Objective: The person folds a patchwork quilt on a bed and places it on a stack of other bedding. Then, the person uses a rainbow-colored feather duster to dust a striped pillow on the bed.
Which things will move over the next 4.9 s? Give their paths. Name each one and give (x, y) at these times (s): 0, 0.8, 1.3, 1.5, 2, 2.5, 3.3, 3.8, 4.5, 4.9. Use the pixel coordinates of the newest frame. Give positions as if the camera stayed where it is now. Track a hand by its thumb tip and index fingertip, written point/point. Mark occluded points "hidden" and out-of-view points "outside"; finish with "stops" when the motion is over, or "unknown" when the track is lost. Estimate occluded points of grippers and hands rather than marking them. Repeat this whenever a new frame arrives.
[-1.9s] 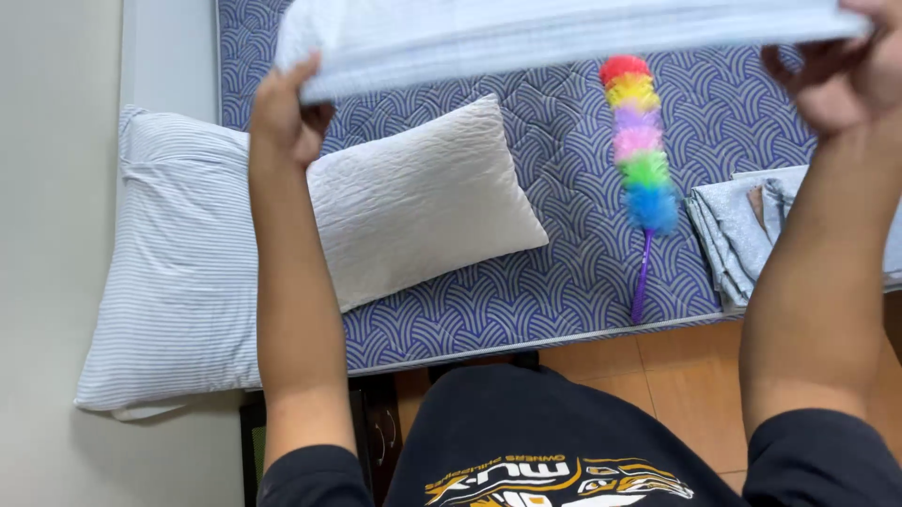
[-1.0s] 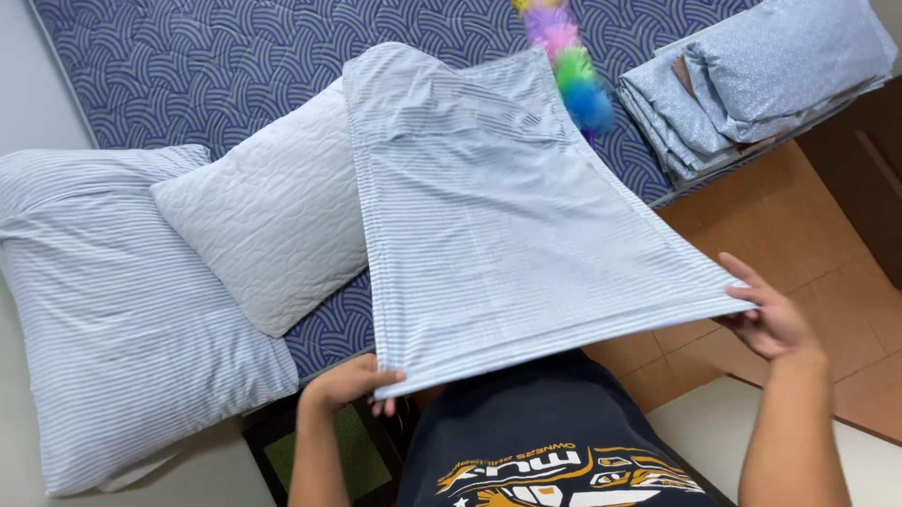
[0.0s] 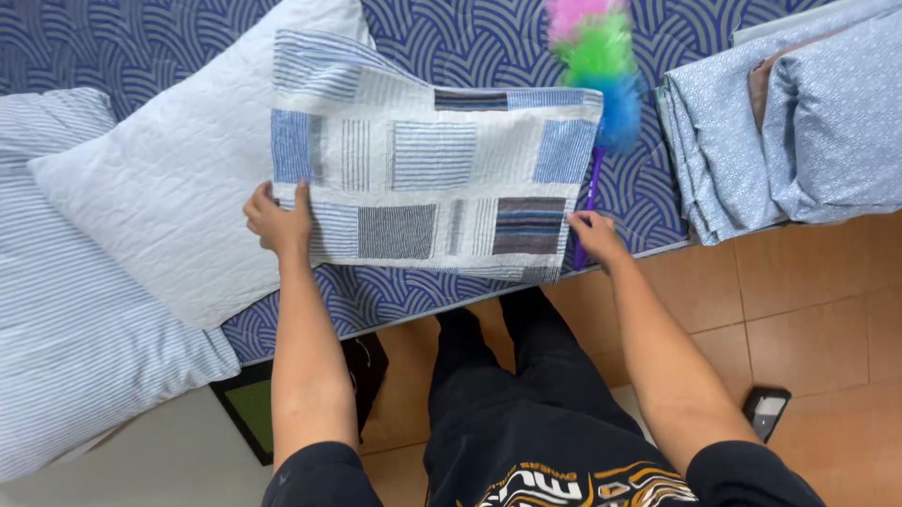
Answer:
patchwork quilt with striped backing: (430, 169) (471, 249) (472, 248) (466, 246) (465, 250) (461, 243) (463, 250) (446, 245) (481, 202) (456, 220)
left hand: (306, 185)/(270, 185) (353, 326)/(352, 329) (367, 276)/(338, 258) (364, 264)/(343, 244) (337, 258)/(331, 243) (322, 242)/(318, 234) (329, 267)/(336, 261) (201, 270)/(207, 261) (340, 346)/(326, 342) (368, 301)/(350, 291)
right hand: (572, 213)/(580, 212) (602, 313)/(607, 304) (590, 236)/(605, 211) (564, 196)/(565, 166) (558, 183)/(573, 171) (563, 168)/(571, 160) (583, 202)/(605, 196) (672, 209)/(671, 197) (680, 282)/(668, 253) (615, 262)/(618, 257)

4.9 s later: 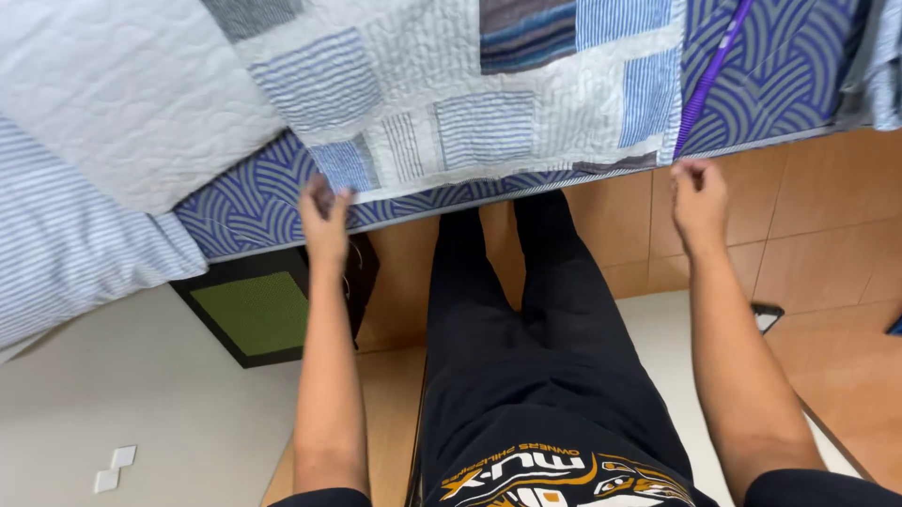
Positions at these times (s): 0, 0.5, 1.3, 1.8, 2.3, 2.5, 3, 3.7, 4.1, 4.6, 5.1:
patchwork quilt with striped backing: (472, 87) (489, 127) (515, 190) (475, 124) (475, 124) (481, 93) (433, 67) (441, 71) (441, 65) (427, 57) (432, 33)
white quilted pillow: (134, 77) (134, 77) (134, 77) outside hidden hidden hidden hidden hidden hidden hidden

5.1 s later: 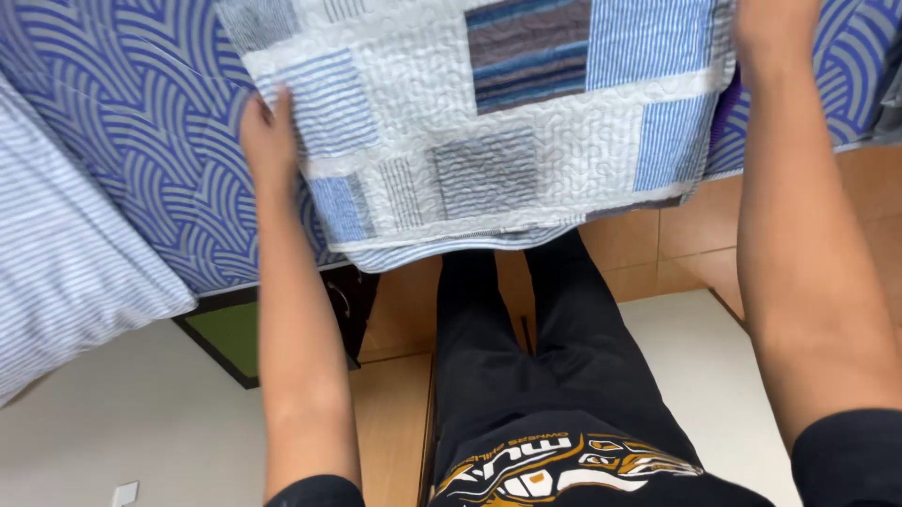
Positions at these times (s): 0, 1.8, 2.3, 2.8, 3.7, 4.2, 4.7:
patchwork quilt with striped backing: (493, 106) (501, 145) (464, 135) (471, 124) (535, 123) stops
left hand: (283, 91)/(286, 96) (256, 110)/(246, 128) (190, 28)/(213, 66) (227, 38)/(223, 48) (359, 229)/(321, 220) (320, 50)/(279, 3) (311, 88)/(265, 58)
right hand: (720, 4)/outside (724, 35)/(737, 15) unknown

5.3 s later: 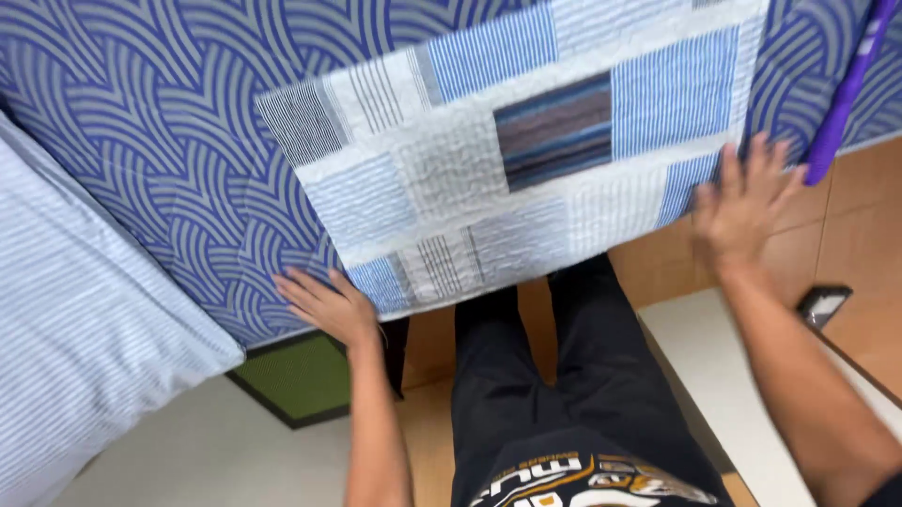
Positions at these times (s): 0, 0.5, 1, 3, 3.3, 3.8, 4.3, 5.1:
patchwork quilt with striped backing: (514, 162) (514, 162) (617, 120) (633, 112) (603, 111) outside (554, 56) (584, 65)
left hand: (334, 269)/(288, 272) (334, 236)/(291, 230) outside outside unknown
right hand: (702, 186)/(729, 146) (734, 182)/(756, 166) (642, 188)/(647, 183) (618, 170)/(619, 146) (610, 182)/(605, 160) (767, 63)/(767, 61) (698, 164)/(713, 131) (521, 250)/(521, 216)

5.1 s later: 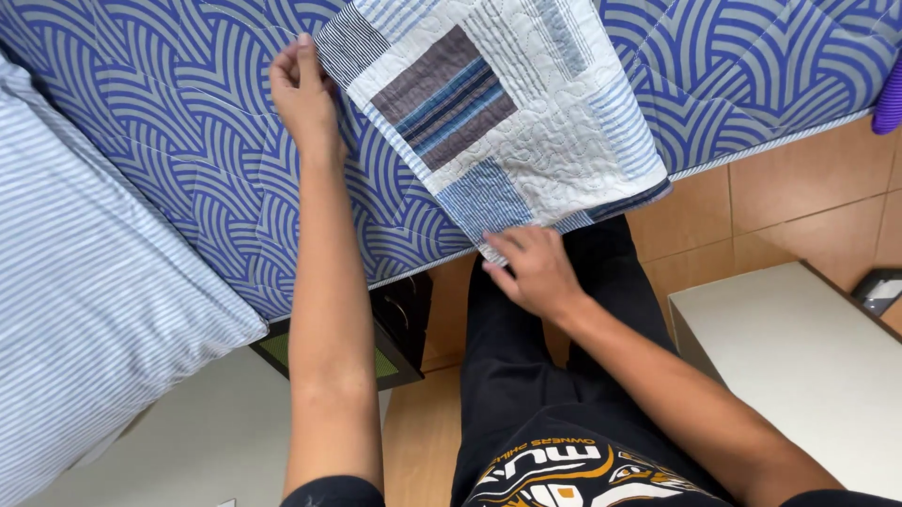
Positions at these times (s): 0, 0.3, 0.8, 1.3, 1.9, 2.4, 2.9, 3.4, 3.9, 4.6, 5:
patchwork quilt with striped backing: (493, 113) (477, 120) (464, 120) (470, 125) (481, 121) (472, 101) (447, 102) (456, 97) (423, 98) (395, 104) (396, 130)
left hand: (300, 41)/(308, 46) (283, 42)/(331, 42) (278, 40)/(303, 49) (289, 46)/(296, 41) (436, 224)/(442, 238) (467, 228)/(453, 208) (453, 234)/(442, 209) (499, 225)/(498, 200) (577, 189)/(589, 161) (573, 138)/(550, 122) (482, 30)/(438, 7)

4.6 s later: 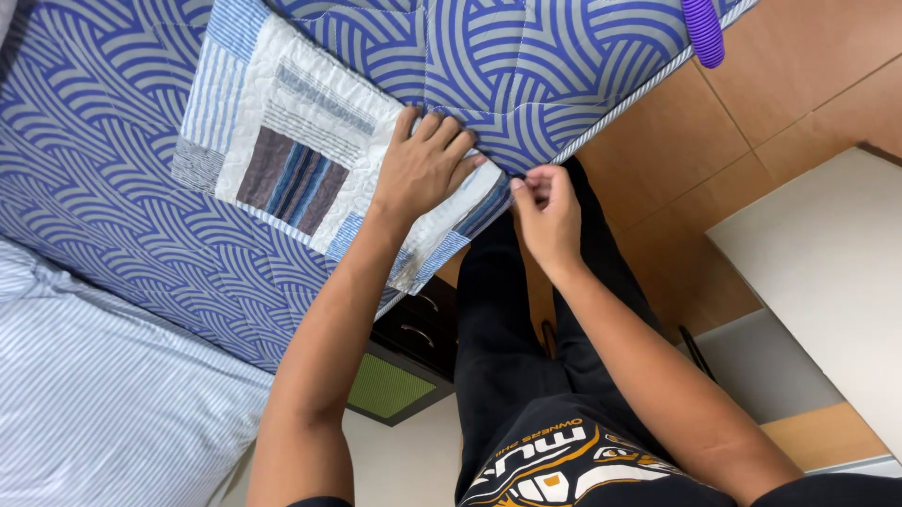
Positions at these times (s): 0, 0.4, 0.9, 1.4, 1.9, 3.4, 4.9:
patchwork quilt with striped backing: (331, 162) (340, 183) (330, 187) (376, 179) stops
left hand: (483, 152)/(461, 142) (360, 87)/(327, 77) (236, 53)/(236, 56) (283, 171)/(245, 165) (307, 140)/(276, 120) (552, 155)/(535, 115) (456, 254)/(418, 256)
right hand: (513, 182)/(524, 177) (495, 206)/(517, 208) (435, 199)/(453, 172) (323, 159)/(291, 121) (290, 140)/(271, 115) (583, 159)/(599, 156) (584, 115)/(577, 70)

